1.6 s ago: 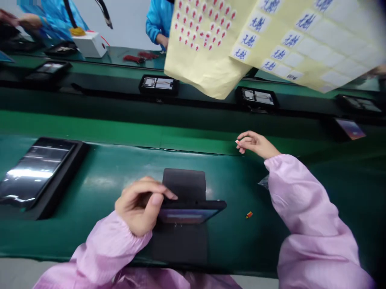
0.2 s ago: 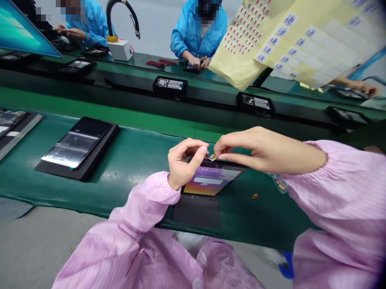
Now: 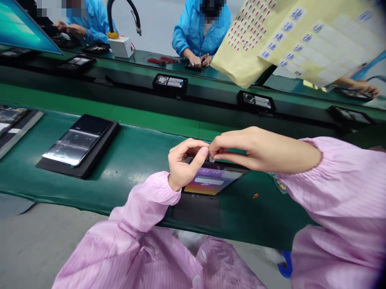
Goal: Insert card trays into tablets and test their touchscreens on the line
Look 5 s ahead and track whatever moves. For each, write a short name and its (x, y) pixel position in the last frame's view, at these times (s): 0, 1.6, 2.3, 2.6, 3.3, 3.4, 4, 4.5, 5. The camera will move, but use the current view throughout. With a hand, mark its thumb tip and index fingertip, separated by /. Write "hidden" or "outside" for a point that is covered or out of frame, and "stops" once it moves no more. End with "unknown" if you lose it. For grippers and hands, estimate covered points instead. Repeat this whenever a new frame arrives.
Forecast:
black tablet: (210, 177) (206, 180) (204, 165) stops
small red and white card tray: (212, 159) (205, 133) stops
left hand: (207, 150)/(209, 148) (205, 140)/(206, 138) (199, 123)/(199, 125) stops

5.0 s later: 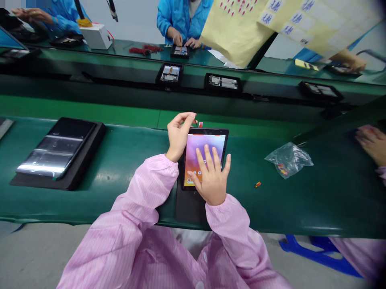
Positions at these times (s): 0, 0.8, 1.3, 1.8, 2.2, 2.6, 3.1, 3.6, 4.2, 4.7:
black tablet: (205, 160) (205, 160) (205, 160) (205, 159) (205, 160) (205, 159) (206, 159) (209, 166) (209, 173) (208, 172)
small red and white card tray: (201, 125) (201, 125) (201, 125) (201, 125) (201, 125) (201, 125) (201, 125) (209, 131) (213, 145) (225, 140)
left hand: (194, 114)/(195, 116) (195, 113)/(196, 116) (195, 113)/(196, 116) (195, 114)/(196, 116) (194, 113)/(196, 116) (193, 112)/(196, 115) (193, 112)/(196, 115) (205, 119)/(204, 121) (212, 134)/(210, 135) (211, 134)/(211, 133)
right hand: (187, 170)/(197, 149) (188, 193)/(194, 174) (191, 169)/(209, 149) (170, 178)/(189, 157) (180, 176)/(204, 158) (178, 189)/(193, 168) (168, 197)/(184, 176) (220, 132)/(216, 127) (213, 147)/(218, 154) (212, 149)/(217, 149)

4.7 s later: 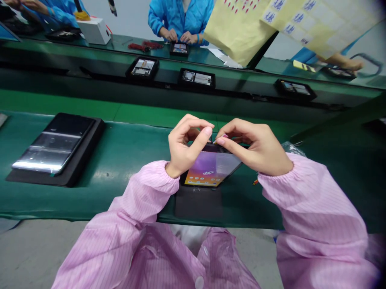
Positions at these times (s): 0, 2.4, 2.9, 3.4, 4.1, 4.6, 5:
black tablet: (209, 167) (315, 117) stops
black tablet: (54, 143) (54, 143) (54, 143) (65, 151) (206, 183) stops
black foam pad: (68, 161) (68, 161) (68, 161) (80, 168) (219, 224) (221, 219) (221, 219)
small red and white card tray: (225, 137) (204, 171) (137, 147) (104, 145) (227, 175) (224, 171) (223, 171)
right hand: (214, 144)/(218, 145) (208, 169)/(206, 173) (118, 145)/(130, 149) (80, 145)/(85, 147) (233, 175)/(229, 177) (230, 170)/(227, 171) (230, 170)/(226, 171)

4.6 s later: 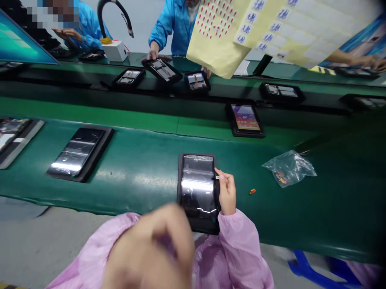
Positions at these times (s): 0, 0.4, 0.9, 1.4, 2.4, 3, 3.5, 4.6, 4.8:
black tablet: (198, 187) (197, 187) (201, 185) (201, 183) (201, 188) (197, 194) (194, 194) (197, 180) (200, 173)
small red and white card tray: (218, 177) (218, 177) (226, 173) (221, 177) (237, 161) (206, 172) (203, 174) (197, 137) (197, 137)
left hand: (178, 235)/(185, 230) (189, 173)/(184, 161) (191, 154)/(186, 149) (189, 153)/(192, 152) (218, 169)/(219, 166) (190, 172)/(193, 168) (188, 173)/(191, 170) (191, 142)/(192, 146) (193, 130)/(193, 134)
right hand: (222, 176)/(220, 177) (222, 176)/(219, 177) (231, 171)/(227, 172) (225, 177)/(220, 178) (243, 165)/(242, 163) (204, 177)/(202, 180) (196, 180)/(198, 180) (207, 152)/(206, 145) (201, 179)/(206, 160)

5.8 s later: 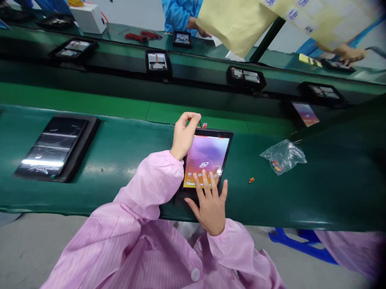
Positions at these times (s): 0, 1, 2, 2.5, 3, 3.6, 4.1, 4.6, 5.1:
black tablet: (206, 161) (206, 149) (205, 150) (204, 150) (205, 151) (204, 152) (203, 151) (199, 165) (204, 137)
black foam pad: (190, 195) (190, 195) (190, 195) (190, 195) (190, 195) (190, 195) (190, 195) (198, 195) (201, 155)
small red and white card tray: (205, 126) (205, 126) (204, 123) (205, 121) (206, 122) (205, 123) (206, 122) (226, 161) (221, 139)
left hand: (200, 114)/(199, 120) (200, 103)/(200, 109) (201, 109)/(199, 114) (200, 108)/(198, 114) (201, 108)/(199, 115) (202, 109)/(201, 115) (190, 112)/(198, 114) (191, 137)/(193, 136) (202, 161)/(192, 131)
right hand: (185, 197)/(193, 176) (185, 177)/(193, 159) (203, 123)/(205, 125) (204, 123)/(208, 127) (204, 123)/(208, 126) (204, 125)/(206, 129) (209, 113)/(215, 115) (234, 158)/(229, 162) (221, 133)/(220, 140)

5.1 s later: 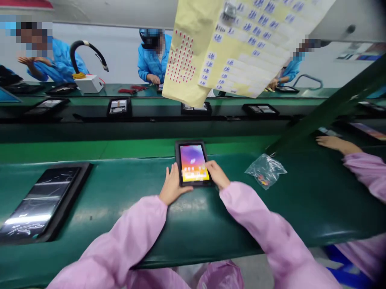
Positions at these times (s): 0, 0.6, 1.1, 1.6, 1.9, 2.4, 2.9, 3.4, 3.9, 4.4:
black tablet: (194, 163) (209, 131) stops
black tablet: (39, 201) (24, 207) (124, 196) (189, 217) (189, 214) (195, 191) (184, 195) (182, 212) (176, 227) (175, 223)
black foam pad: (193, 182) (211, 143) stops
black foam pad: (60, 210) (66, 183) (143, 203) (203, 241) (194, 241) stops
small red and white card tray: (206, 165) (150, 153) (140, 188) (203, 207) (210, 203) (224, 185) (214, 179) (201, 171) (175, 198) (175, 201)
left hand: (193, 189)/(180, 162) (69, 159)/(53, 166) (122, 203)/(114, 197) (180, 225)/(173, 213) (181, 227)/(173, 213) (181, 200)/(179, 181) (181, 158)/(183, 161) (187, 172)/(188, 173) (168, 193)/(174, 192) (167, 195)/(174, 192)
right hand: (204, 160)/(205, 166) (149, 150)/(151, 150) (141, 183)/(142, 189) (208, 204)/(206, 207) (214, 199)/(211, 204) (226, 183)/(223, 187) (199, 233)/(197, 240) (208, 173)/(205, 173) (180, 196)/(180, 202) (176, 205)/(188, 212)

